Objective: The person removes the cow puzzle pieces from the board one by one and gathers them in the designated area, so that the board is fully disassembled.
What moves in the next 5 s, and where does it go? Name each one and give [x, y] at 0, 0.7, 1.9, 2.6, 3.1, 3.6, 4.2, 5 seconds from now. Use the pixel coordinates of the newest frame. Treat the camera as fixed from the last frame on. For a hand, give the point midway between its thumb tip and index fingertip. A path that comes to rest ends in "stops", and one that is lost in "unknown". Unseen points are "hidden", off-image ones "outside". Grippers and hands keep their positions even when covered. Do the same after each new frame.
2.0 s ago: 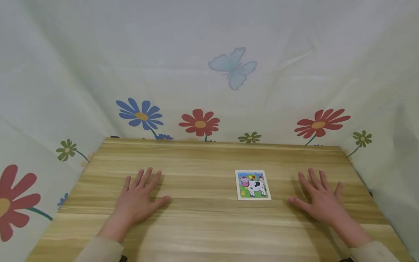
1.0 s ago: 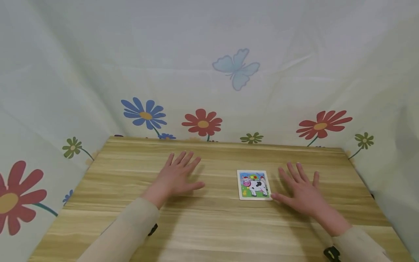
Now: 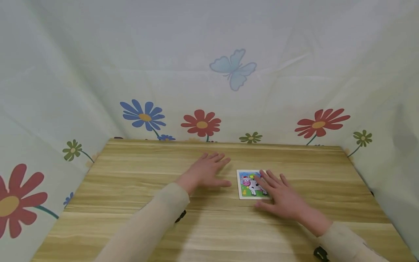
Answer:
left hand: [226, 170] [236, 173] stops
right hand: [249, 188] [244, 190] [241, 193] [240, 194] [240, 194] [241, 191] stops

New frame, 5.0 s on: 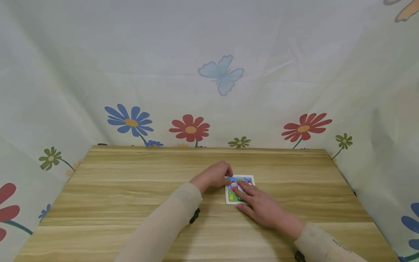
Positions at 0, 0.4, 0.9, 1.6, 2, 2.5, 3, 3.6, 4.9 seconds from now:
blue puzzle piece with cow's head top: [232, 180] [232, 180] [232, 179] [232, 178] [227, 176] [205, 178] [179, 179] [166, 181] [164, 178]
left hand: [227, 178] [227, 178] [227, 176] [226, 175] [221, 173] [200, 174] [176, 175] [164, 175] [163, 173]

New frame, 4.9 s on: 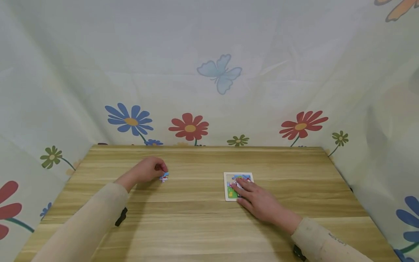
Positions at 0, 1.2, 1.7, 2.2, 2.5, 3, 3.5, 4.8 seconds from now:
left hand: [163, 172] [209, 167] [222, 175] [226, 176] stops

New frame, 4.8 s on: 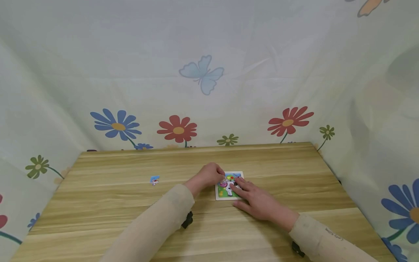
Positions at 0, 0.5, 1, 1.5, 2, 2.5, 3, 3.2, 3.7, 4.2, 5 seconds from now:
puzzle piece with yellow and red pattern: [230, 177] [230, 177] [229, 176] [230, 177] [228, 174] [214, 172] [185, 174] [177, 176] [170, 177] stops
left hand: [220, 176] [220, 175] [220, 173] [221, 173] [220, 171] [207, 169] [179, 171] [171, 173] [164, 173] [164, 174] [164, 178]

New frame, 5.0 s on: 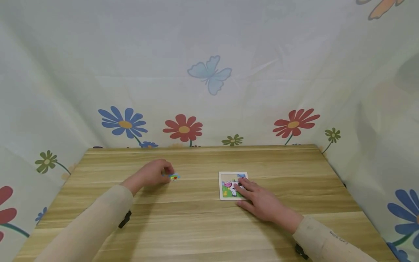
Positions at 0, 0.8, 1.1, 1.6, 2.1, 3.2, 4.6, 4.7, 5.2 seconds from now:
left hand: [169, 176] [170, 176] [172, 172] [199, 169] [223, 173] [229, 176] [234, 175] stops

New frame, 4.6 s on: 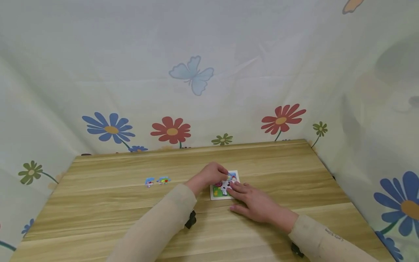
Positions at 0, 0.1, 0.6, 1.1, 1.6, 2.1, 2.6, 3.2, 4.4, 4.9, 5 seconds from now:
blue puzzle piece with cow's tail: [232, 177] [232, 177] [232, 177] [232, 177] [232, 177] [233, 176] [232, 173] [203, 167] [180, 177] stops
left hand: [224, 175] [224, 174] [223, 174] [224, 172] [225, 172] [225, 172] [224, 170] [196, 163] [172, 173] stops

